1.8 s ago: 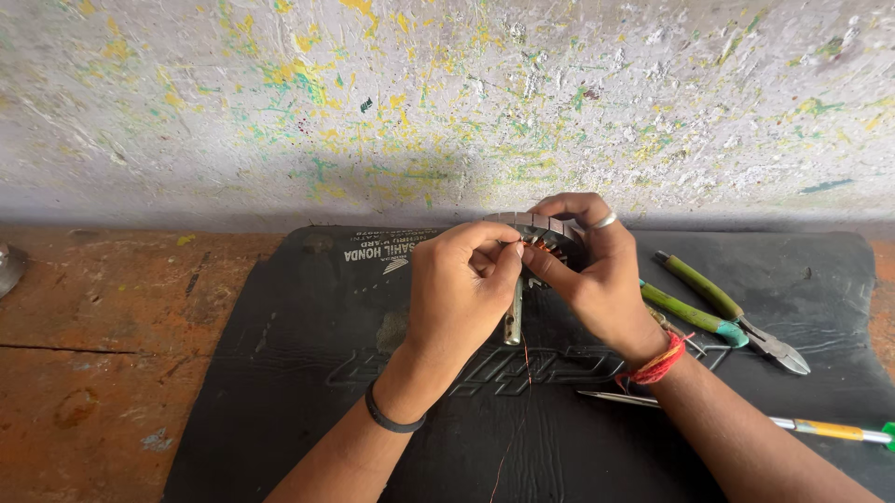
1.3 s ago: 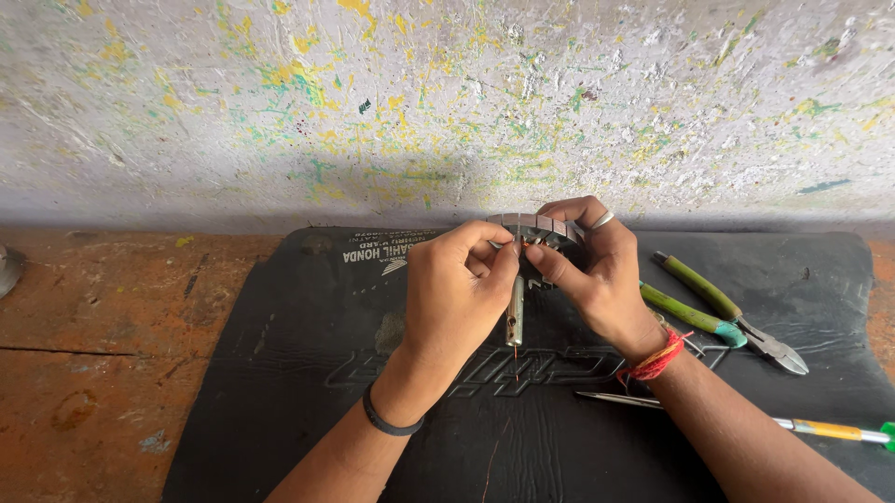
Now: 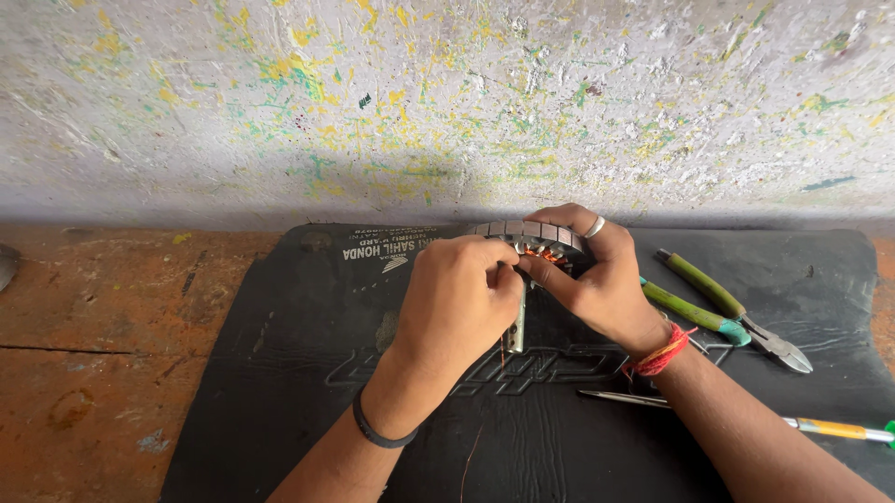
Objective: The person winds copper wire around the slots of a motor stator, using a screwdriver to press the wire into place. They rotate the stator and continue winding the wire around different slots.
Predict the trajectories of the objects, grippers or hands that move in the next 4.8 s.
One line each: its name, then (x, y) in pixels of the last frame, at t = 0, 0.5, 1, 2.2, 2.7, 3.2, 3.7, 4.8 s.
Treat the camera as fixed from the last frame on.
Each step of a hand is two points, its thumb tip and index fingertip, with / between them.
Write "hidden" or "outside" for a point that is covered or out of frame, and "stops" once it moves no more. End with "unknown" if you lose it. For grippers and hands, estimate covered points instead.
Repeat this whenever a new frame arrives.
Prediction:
round metal motor stator with shaft: (524, 260) (521, 259) (525, 256) (505, 238) (513, 247) (505, 256) (507, 250) (534, 254)
thin copper wire: (501, 370) (492, 371) (486, 367) (490, 368) (490, 368) (490, 368) (497, 355) (545, 349)
left hand: (511, 266)/(514, 257) (512, 284)/(504, 289) (515, 289)/(527, 286) (466, 206)/(474, 193) (503, 226)/(499, 204) (501, 228)/(499, 220) (488, 226)/(503, 215) (542, 251)/(526, 229)
right hand: (523, 264)/(534, 226) (524, 266)/(521, 221) (526, 259)/(524, 220) (559, 240)/(540, 226) (551, 232)/(541, 206) (521, 253)/(524, 207) (534, 269)/(495, 250) (568, 207)/(569, 200)

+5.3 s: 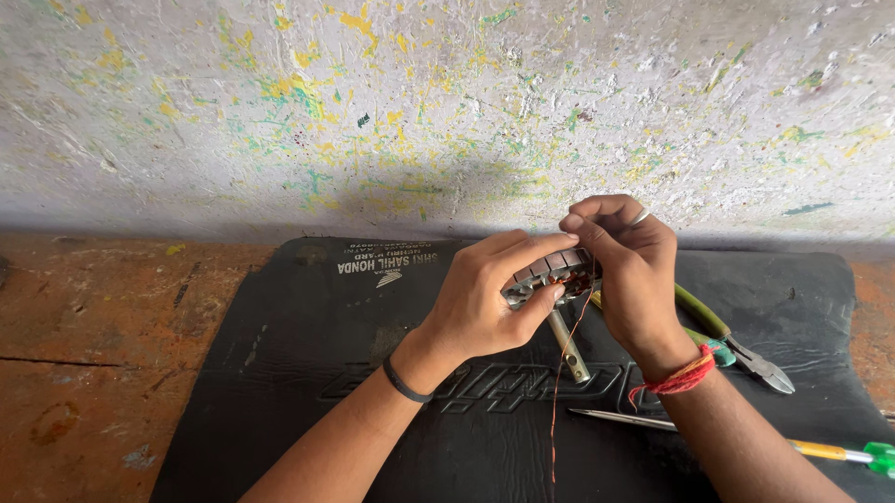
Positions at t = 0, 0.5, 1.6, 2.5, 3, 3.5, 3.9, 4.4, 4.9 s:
round metal motor stator with shaft: (548, 282) (541, 279) (538, 275) (536, 275) (540, 274) (538, 269) stops
thin copper wire: (559, 369) (530, 384) (535, 381) (521, 378) (527, 379) (521, 378) (522, 377) (525, 380) (529, 383)
left hand: (558, 287)/(569, 241) (541, 280)/(549, 211) (542, 243)/(547, 227) (526, 245)/(534, 220) (544, 264)/(532, 229) (514, 236)/(525, 235) (509, 245)/(532, 231) (519, 251)/(536, 238) (513, 251)/(526, 240)
right hand: (580, 221)/(577, 214) (554, 245)/(561, 238) (576, 234)/(558, 221) (541, 262)/(548, 235) (542, 262)/(549, 232) (542, 254)/(558, 213) (529, 270)/(535, 261) (532, 275)/(533, 265) (543, 281)/(538, 271)

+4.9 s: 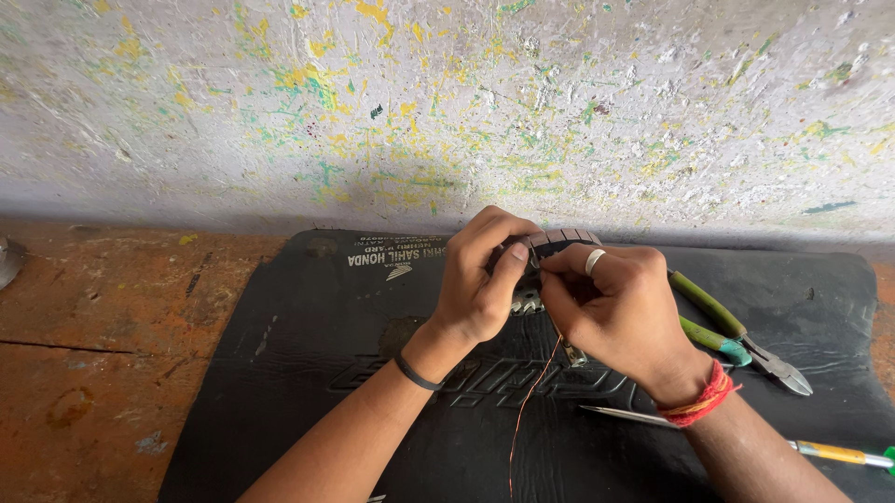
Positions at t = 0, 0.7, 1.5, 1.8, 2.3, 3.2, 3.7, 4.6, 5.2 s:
round metal motor stator with shaft: (541, 268) (538, 265) (532, 263) (532, 262) (534, 262) (536, 265) (526, 258) (542, 264) (553, 264)
thin copper wire: (537, 380) (536, 382) (537, 385) (527, 383) (534, 382) (567, 407) (619, 407) (596, 444) (596, 444)
left hand: (522, 245)/(535, 234) (512, 244)/(526, 227) (521, 251)/(527, 221) (513, 247)/(527, 223) (533, 244)/(524, 206) (540, 252)/(527, 233) (530, 235)/(519, 202) (543, 245)/(541, 223) (555, 257)/(554, 220)
right hand: (552, 276)/(548, 266) (546, 272)/(541, 257) (552, 273)/(546, 261) (545, 272)/(542, 257) (549, 278)/(542, 260) (555, 313)/(554, 305) (577, 343)/(581, 348) (663, 189)/(695, 176) (639, 210)/(699, 187)

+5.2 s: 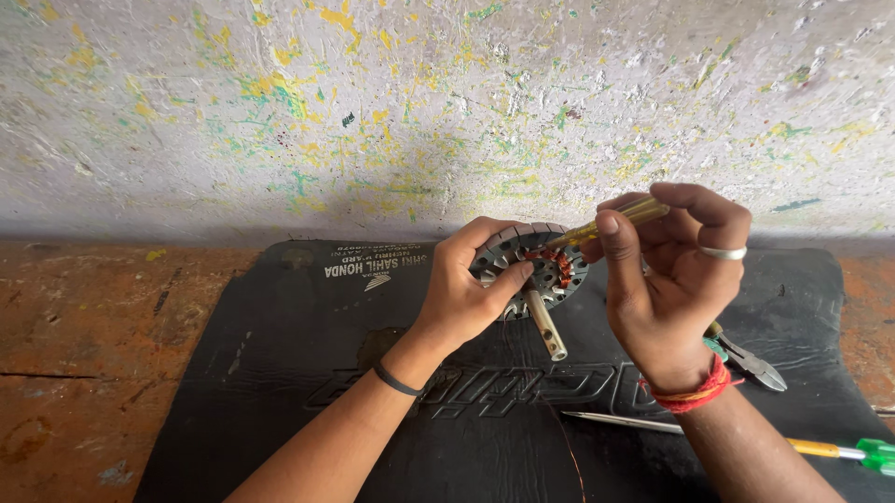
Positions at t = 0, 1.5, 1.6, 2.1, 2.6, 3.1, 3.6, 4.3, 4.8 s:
round metal motor stator with shaft: (529, 271) (498, 292) (476, 302) (462, 297) (457, 301) (455, 298) (469, 300) (510, 265) (513, 260)
small yellow screwdriver: (604, 225) (566, 271) (551, 281) (506, 202) (496, 213) (518, 231) (539, 227) (582, 383) (582, 383)
left hand: (531, 265)/(529, 228) (483, 231)/(476, 215) (479, 228)/(495, 214) (453, 212)/(503, 225) (447, 214)/(494, 239) (442, 213)/(492, 230) (453, 207)/(467, 246) (458, 209)/(460, 235) (487, 237)/(493, 220)
right hand: (609, 218)/(664, 194) (548, 274)/(593, 234) (537, 290)/(581, 242) (484, 216)/(513, 156) (475, 224)/(489, 171) (500, 233)/(531, 205) (527, 249)/(537, 250) (537, 257)/(525, 229) (525, 259)/(550, 256)

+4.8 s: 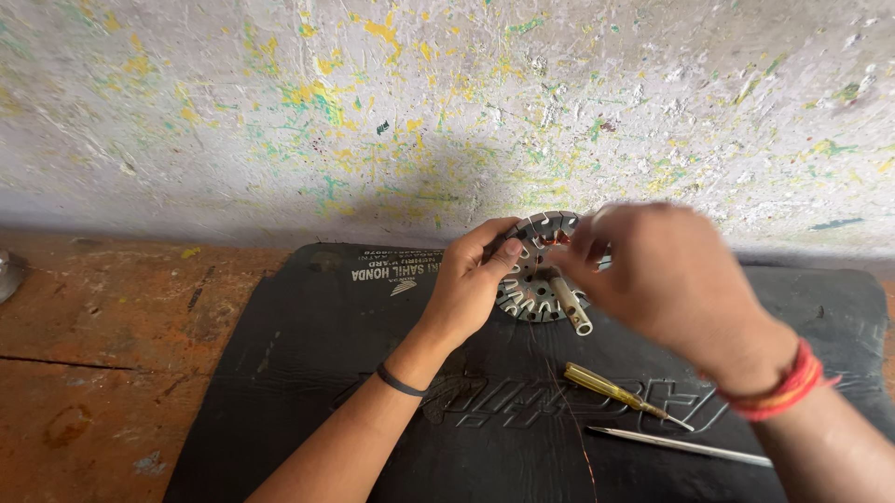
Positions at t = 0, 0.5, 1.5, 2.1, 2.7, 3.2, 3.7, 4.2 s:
round metal motor stator with shaft: (545, 268) (551, 264) (540, 266) (535, 267) (537, 270) (524, 275) (539, 281) (542, 283)
thin copper wire: (576, 426) (587, 446) (505, 337) (514, 335) (536, 399) (547, 396) (582, 387) (579, 391)
left hand: (521, 244)/(527, 227) (524, 239)/(532, 238) (521, 234)/(524, 203) (517, 237)/(521, 214) (514, 242)/(526, 223) (505, 235)/(519, 226) (549, 271)/(526, 243) (552, 274)/(528, 248)
right hand: (561, 267)/(585, 265) (519, 299)/(555, 307) (453, 471)/(475, 459) (458, 431)/(476, 425) (541, 285)/(514, 261) (552, 299)/(537, 293) (572, 254)/(579, 250) (587, 236)/(584, 228)

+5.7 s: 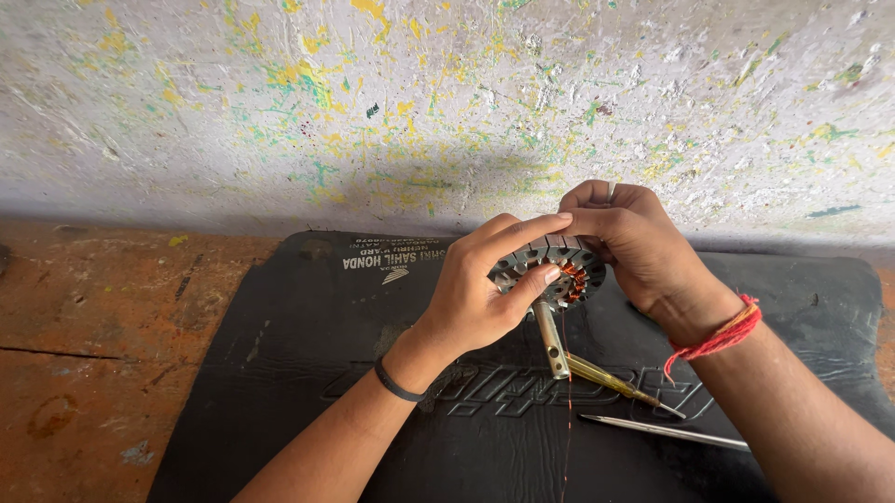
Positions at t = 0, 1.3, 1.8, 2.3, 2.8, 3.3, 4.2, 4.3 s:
round metal motor stator with shaft: (545, 278) (537, 276) (531, 270) (529, 270) (536, 272) (539, 269) (518, 263) (519, 264)
thin copper wire: (569, 391) (575, 395) (606, 394) (585, 402) (638, 419) (560, 409) (471, 397) (472, 397)
left hand: (554, 270)/(565, 215) (521, 264)/(534, 243) (515, 247)/(527, 231) (520, 249)/(529, 239) (525, 251)/(524, 238) (539, 248)/(543, 220) (505, 225)/(511, 203) (507, 227)/(514, 206)
right hand: (560, 219)/(568, 219) (531, 308)/(567, 318) (575, 293)/(577, 288) (563, 271)/(554, 253) (597, 315)/(602, 336) (532, 348)/(528, 351) outside/(474, 502) outside/(478, 502)

